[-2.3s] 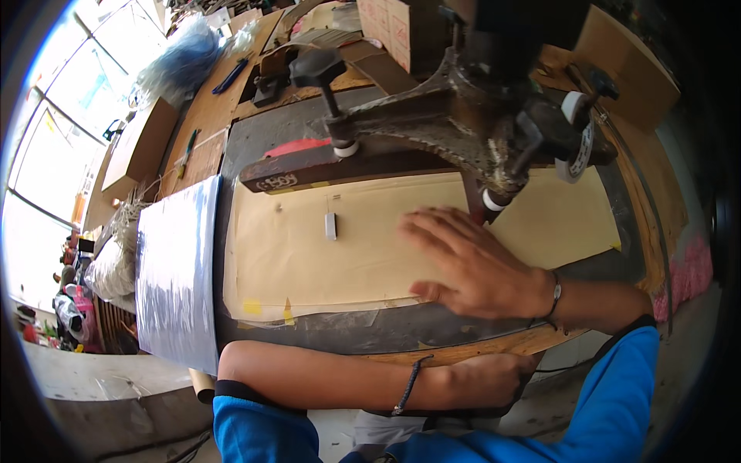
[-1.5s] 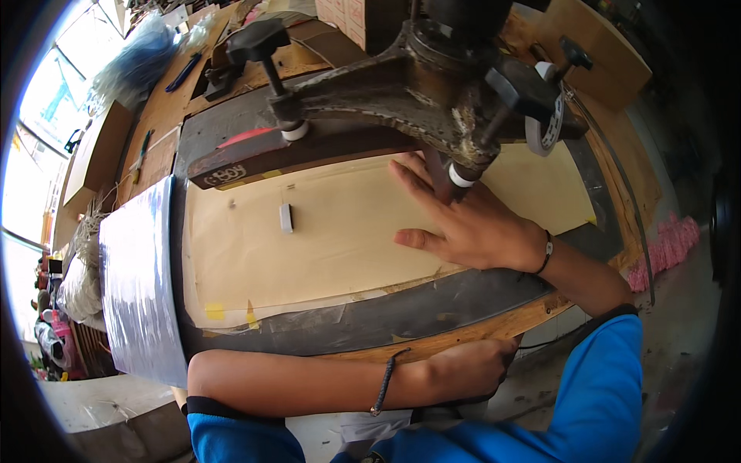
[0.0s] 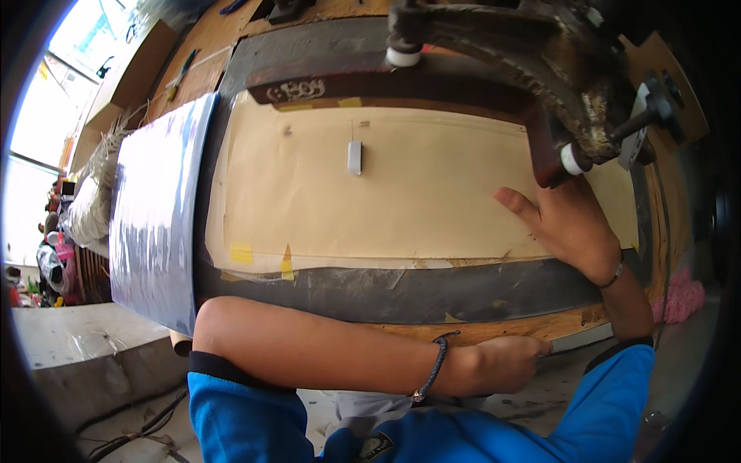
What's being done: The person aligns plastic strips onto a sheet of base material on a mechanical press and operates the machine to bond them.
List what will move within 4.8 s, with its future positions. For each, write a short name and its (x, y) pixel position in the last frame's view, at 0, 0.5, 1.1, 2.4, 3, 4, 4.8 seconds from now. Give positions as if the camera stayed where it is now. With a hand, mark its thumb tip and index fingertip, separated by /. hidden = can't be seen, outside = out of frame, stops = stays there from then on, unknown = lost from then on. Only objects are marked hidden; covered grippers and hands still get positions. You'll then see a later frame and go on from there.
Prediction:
right hand: (502, 196)/(519, 146) (489, 195)/(502, 123) (484, 206)/(498, 129) (504, 212)/(555, 151) (520, 205)/(578, 155) (438, 207)/(451, 130) (406, 193)/(456, 131)

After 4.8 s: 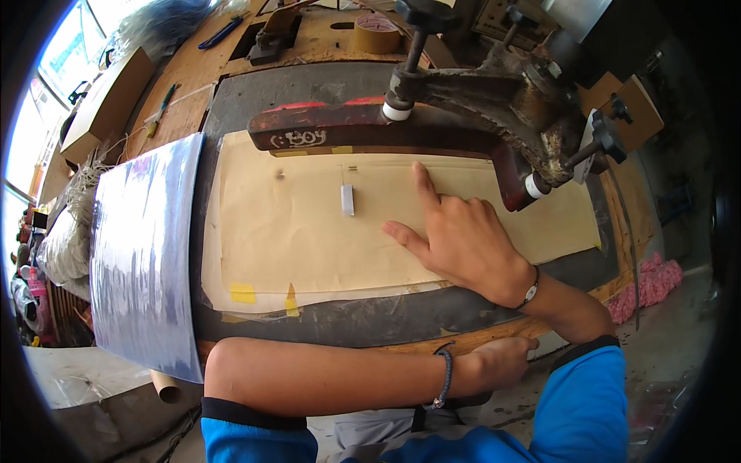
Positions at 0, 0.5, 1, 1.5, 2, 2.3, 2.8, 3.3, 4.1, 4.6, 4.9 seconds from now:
right hand: (390, 227)/(429, 167) (388, 227)/(426, 167) (391, 228)/(427, 168) (394, 228)/(421, 174) (394, 226)/(406, 169) (400, 229)/(405, 172) (403, 228)/(407, 172) (389, 215)/(380, 170) (381, 208)/(372, 167) (402, 212)/(374, 164) (405, 212)/(369, 167)

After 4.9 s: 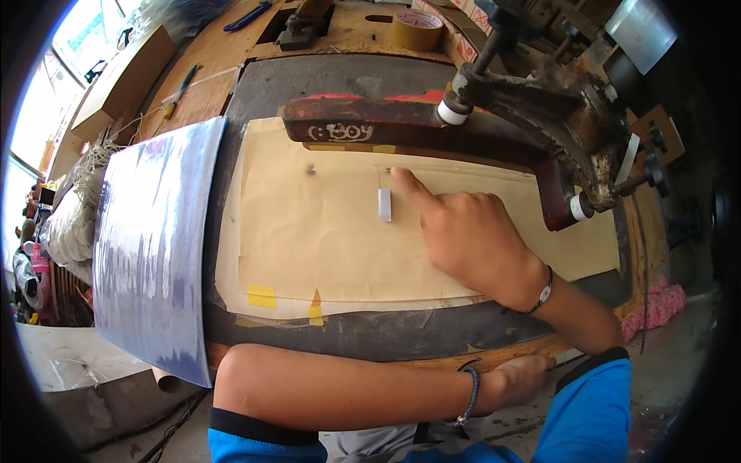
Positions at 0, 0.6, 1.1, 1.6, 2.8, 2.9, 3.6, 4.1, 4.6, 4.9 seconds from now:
right hand: (437, 221)/(403, 169) (430, 226)/(407, 170) (429, 227)/(407, 171) (430, 225)/(406, 172) (414, 217)/(413, 187) (415, 217)/(415, 192) (412, 220)/(413, 157) (408, 222)/(410, 174) (408, 223)/(407, 162) (409, 222)/(417, 162)

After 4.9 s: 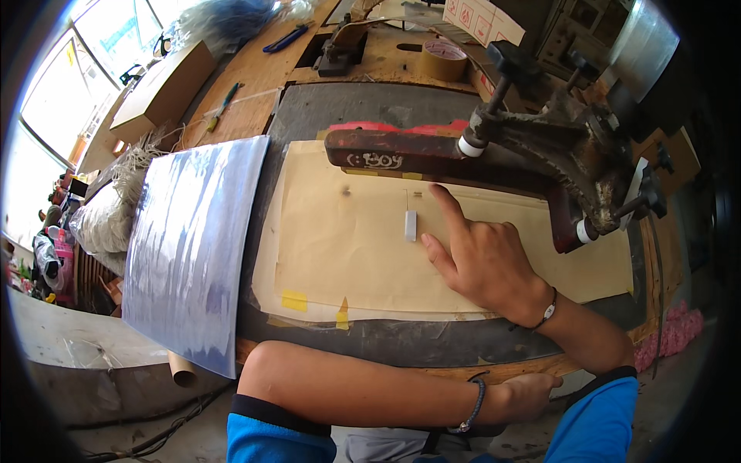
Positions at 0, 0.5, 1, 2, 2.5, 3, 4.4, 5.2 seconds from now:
right hand: (434, 242)/(444, 188) (437, 243)/(441, 184) (442, 240)/(440, 183) (437, 241)/(446, 228) stops

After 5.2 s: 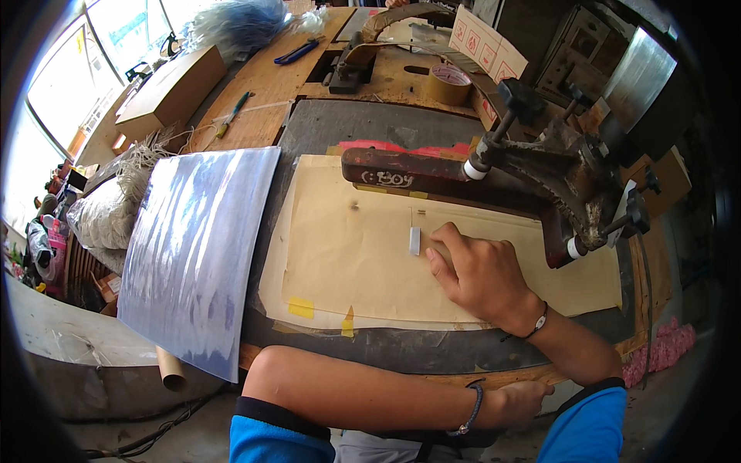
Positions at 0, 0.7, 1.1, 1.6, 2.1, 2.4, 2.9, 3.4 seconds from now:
left hand: (509, 417)/(507, 409) (509, 416)/(507, 409) (509, 417)/(506, 411) (508, 416)/(506, 410) (504, 418)/(505, 407) (499, 424)/(499, 413) (369, 99)/(370, 84) (393, 198)/(396, 157)
right hand: (432, 257)/(445, 245) (433, 257)/(444, 244) (433, 257)/(445, 245) (432, 255)/(444, 244) (434, 251)/(444, 242) (439, 236)/(450, 239) (430, 239)/(438, 243) (435, 231)/(448, 238)

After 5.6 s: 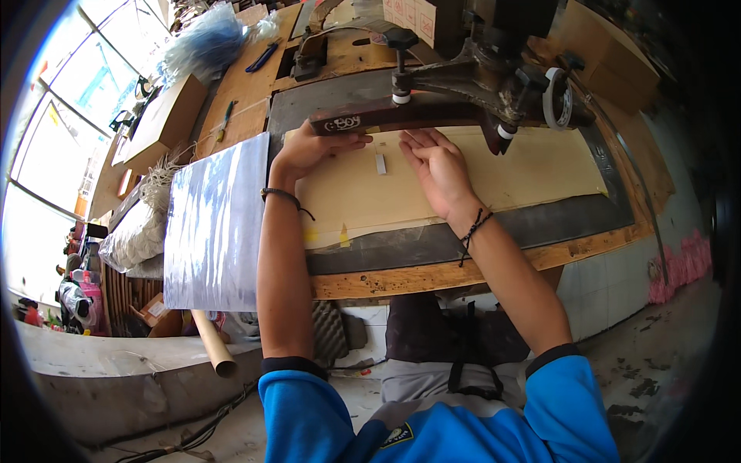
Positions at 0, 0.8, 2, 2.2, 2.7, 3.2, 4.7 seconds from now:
left hand: (354, 135)/(359, 119) (351, 140)/(350, 129) (354, 140)/(354, 114) (353, 140)/(353, 115) (354, 142)/(354, 110) (354, 141)/(354, 108) (344, 144)/(344, 136)
right hand: (413, 151)/(411, 125) (446, 147)/(452, 125) (542, 130)/(511, 125) stops

